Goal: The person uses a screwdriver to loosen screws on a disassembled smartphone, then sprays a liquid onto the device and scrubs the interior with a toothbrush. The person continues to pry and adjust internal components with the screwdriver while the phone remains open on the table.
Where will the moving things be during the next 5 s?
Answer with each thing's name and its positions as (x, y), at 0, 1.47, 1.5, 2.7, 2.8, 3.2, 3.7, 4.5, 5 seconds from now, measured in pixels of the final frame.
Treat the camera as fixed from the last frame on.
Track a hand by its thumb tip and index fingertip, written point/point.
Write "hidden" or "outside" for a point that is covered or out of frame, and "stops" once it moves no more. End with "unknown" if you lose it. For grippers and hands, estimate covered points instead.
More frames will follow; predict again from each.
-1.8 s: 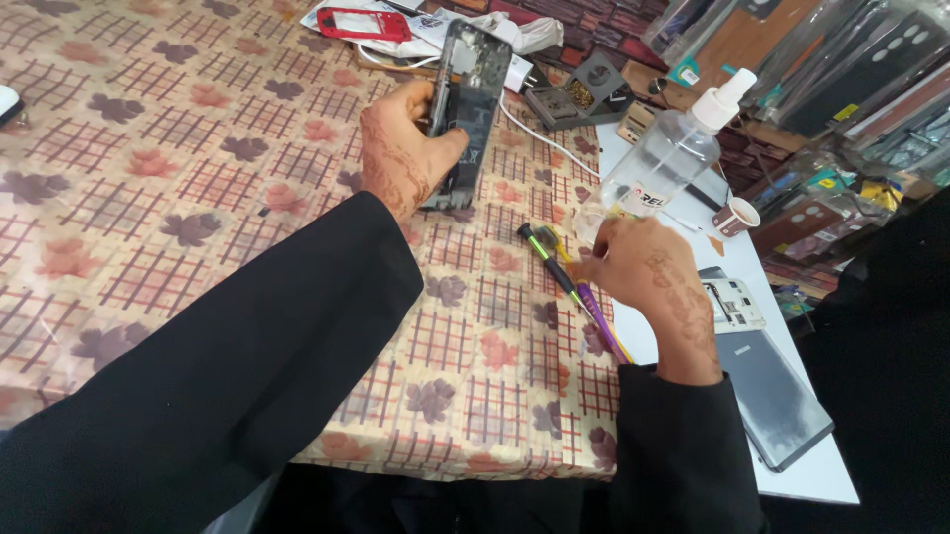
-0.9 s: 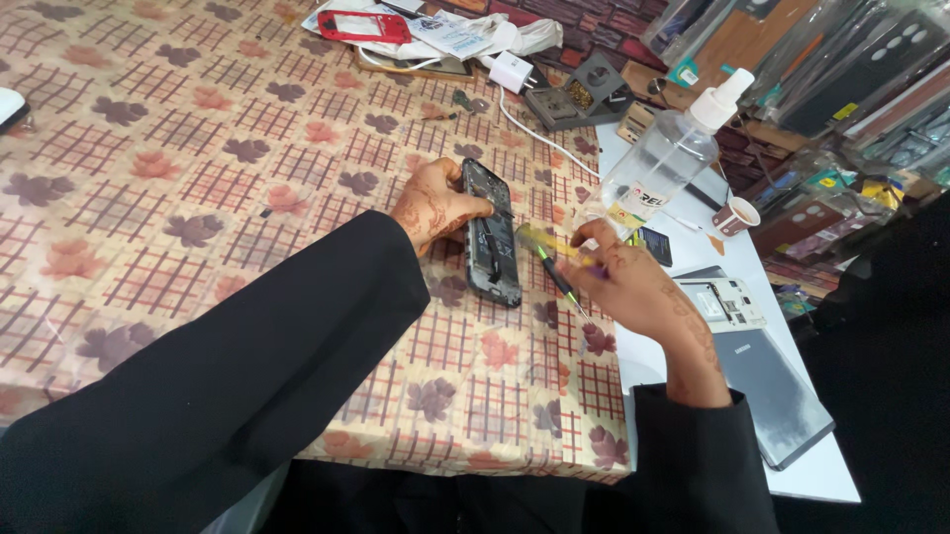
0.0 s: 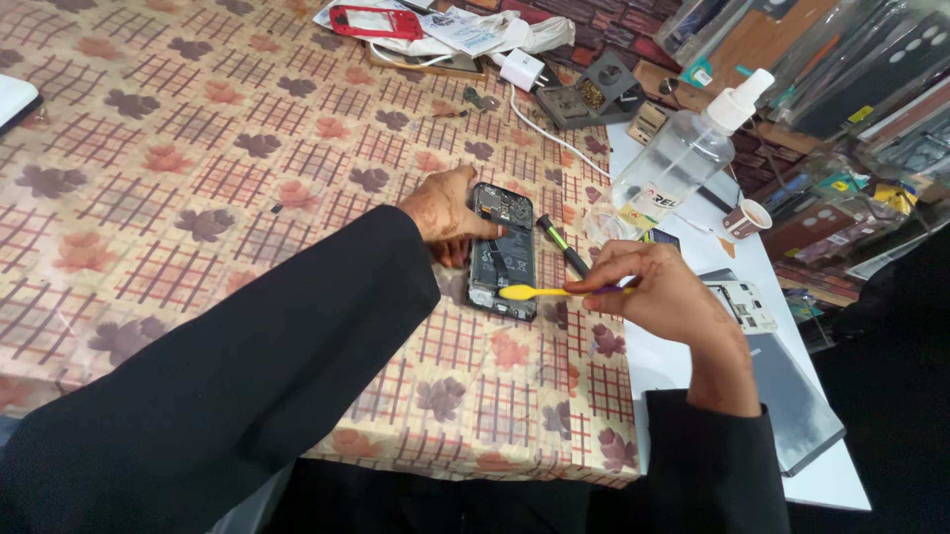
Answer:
yellow and purple toothbrush: (579, 291) (566, 297) (561, 299) (576, 317) (546, 311) (600, 314) (580, 314) (556, 307) (566, 314)
left hand: (500, 230)/(473, 188) (485, 266)/(499, 190) (486, 269)/(500, 192) (480, 276)/(505, 204) stops
right hand: (585, 307)/(571, 288) (572, 316)/(556, 298) (569, 317)/(552, 299) (583, 331)/(568, 315) (550, 325)/(536, 309) (606, 332)/(588, 314) (590, 329)/(578, 317) (569, 327)/(557, 311) (573, 330)/(559, 312)

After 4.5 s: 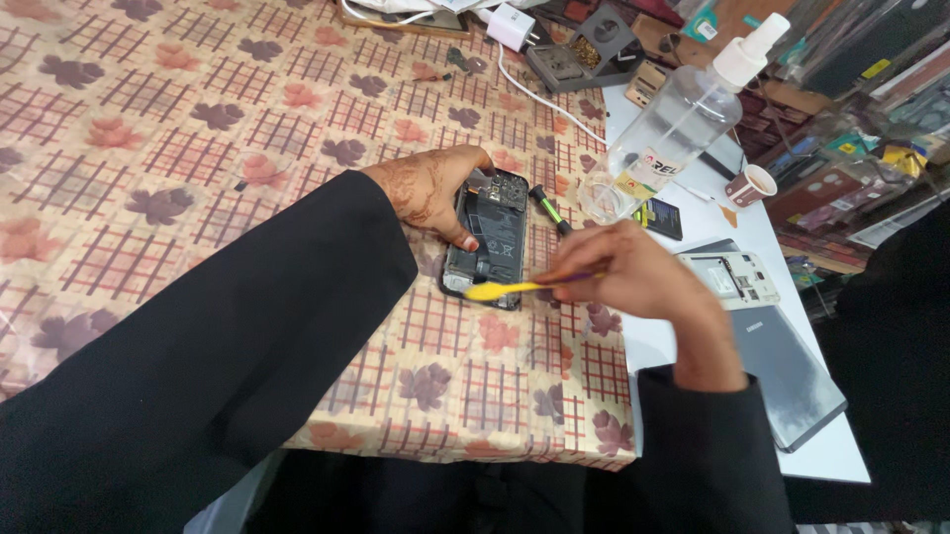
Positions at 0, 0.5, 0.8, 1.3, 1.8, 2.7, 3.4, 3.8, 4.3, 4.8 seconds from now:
yellow and purple toothbrush: (546, 282) (557, 289) (509, 269) (584, 283) (563, 278) (532, 279) (590, 286) (593, 291) (566, 290) (555, 290)
right hand: (561, 302)/(548, 286) (564, 306)/(550, 287) (528, 287)/(505, 268) (595, 299)/(575, 279) (576, 292)/(559, 277) (545, 297)/(527, 277) (605, 301)/(584, 285) (601, 305)/(584, 292) (575, 305)/(566, 301) (568, 304)/(554, 293)

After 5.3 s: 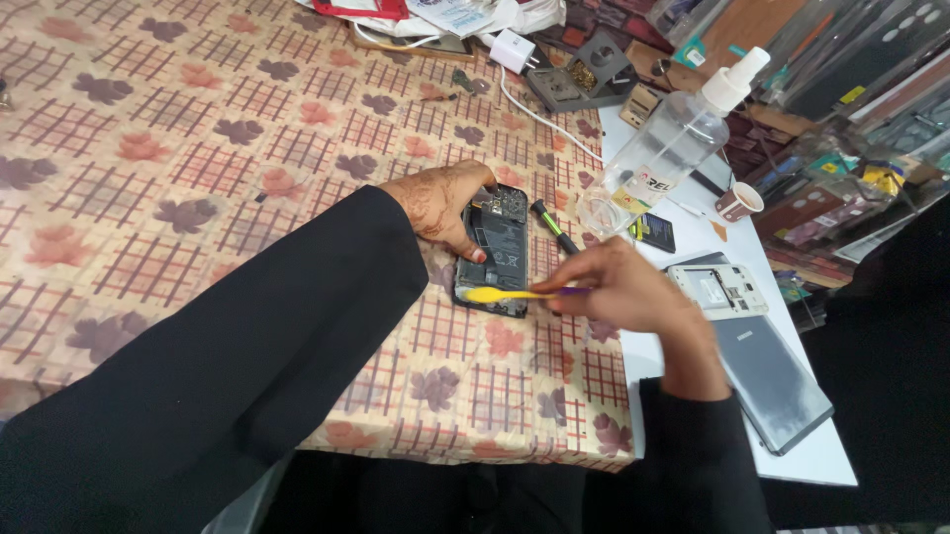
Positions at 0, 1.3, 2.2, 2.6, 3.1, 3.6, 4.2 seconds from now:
yellow and purple toothbrush: (546, 292) (603, 250) (584, 291) (548, 301) (549, 295) (576, 299) (575, 299)
left hand: (476, 262)/(493, 188) (486, 178)/(484, 159) (480, 224)/(476, 194) (495, 177)/(434, 204) (476, 168)/(445, 209) (489, 208)/(485, 198) (480, 249)/(477, 182)
right hand: (558, 309)/(545, 296) (619, 264)/(608, 257) (592, 305)/(578, 286) (557, 316)/(541, 296) (557, 306)/(540, 289) (584, 313)/(568, 296) (579, 310)/(563, 291)

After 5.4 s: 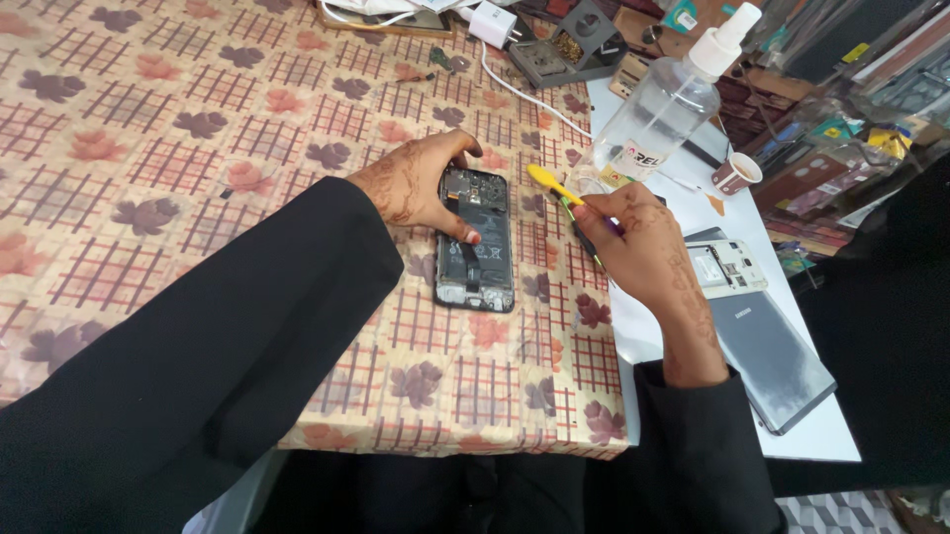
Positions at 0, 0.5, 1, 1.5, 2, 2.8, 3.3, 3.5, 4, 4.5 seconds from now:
opened black smartphone: (475, 240) (467, 296) (466, 297) (460, 293) (460, 296) (458, 294) (460, 297) stops
yellow and purple toothbrush: (589, 212) (570, 221) (633, 265) (638, 275) (643, 284) stops
black and green screwdriver: (582, 233) (582, 233) (582, 233) (603, 191) (591, 118) (583, 120) (559, 97) (540, 96) (533, 152) (570, 152)
left hand: (469, 243)/(472, 152) (458, 299)/(489, 209) (455, 298)/(488, 210) (451, 298)/(480, 207) (452, 299)/(474, 211) (452, 300)/(476, 213) (455, 298)/(479, 213) (455, 296)/(480, 210) (459, 295)/(464, 210) (465, 290)/(466, 209)
right hand: (578, 213)/(581, 205) (573, 224)/(570, 213) (624, 234)/(628, 239) (584, 230)/(603, 231) (572, 176)/(559, 172) (559, 193)/(547, 190) (549, 182)/(589, 127) (540, 183)/(577, 125) (536, 195)/(572, 124) (523, 197)/(577, 137)

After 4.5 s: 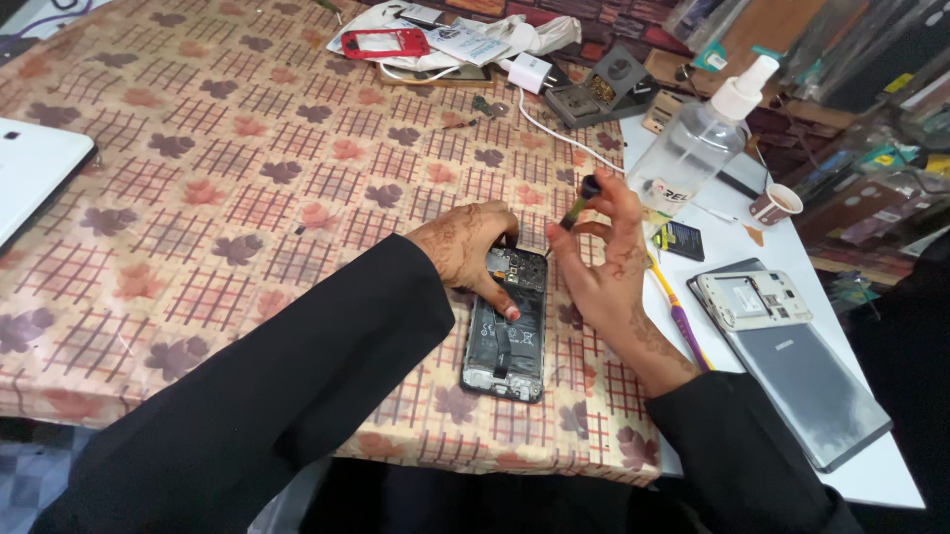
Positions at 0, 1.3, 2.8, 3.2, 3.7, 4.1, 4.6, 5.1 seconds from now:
black and green screwdriver: (572, 214) (654, 227) (659, 240) (671, 241) (678, 249) (668, 260) stops
left hand: (506, 321)/(507, 246) (499, 275)/(510, 241) (514, 268)/(515, 253) (528, 269)/(536, 247) (515, 250)/(511, 243) (477, 225)/(483, 218) stops
right hand: (559, 235)/(605, 181) (571, 239)/(609, 185) (567, 242)/(608, 180) (590, 237)/(635, 181) (596, 246)/(641, 186) (590, 259)/(620, 199) stops

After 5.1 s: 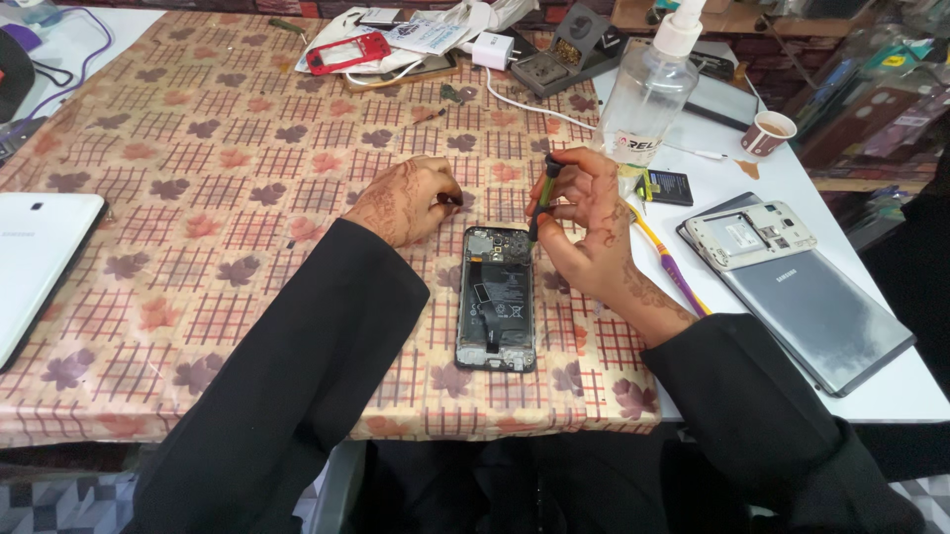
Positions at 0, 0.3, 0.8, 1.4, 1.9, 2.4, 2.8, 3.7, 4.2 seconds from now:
black and green screwdriver: (543, 197) (536, 200) (537, 195) (535, 195) (531, 196) (526, 187) stops
left hand: (450, 211)/(455, 201) (450, 212)/(455, 200) (453, 212)/(456, 201) (441, 210)/(455, 203) (421, 199)/(436, 190) (363, 196)/(377, 185) (383, 201)/(396, 193) (391, 169)/(402, 162) (475, 220)/(475, 197)
right hand: (548, 219)/(559, 154) (525, 224)/(544, 171) (533, 206)/(563, 162) (530, 208)/(560, 164) (525, 209)/(553, 160) (529, 208)/(543, 140) (520, 212)/(545, 138) (515, 219)/(541, 145) (512, 217)/(536, 146)

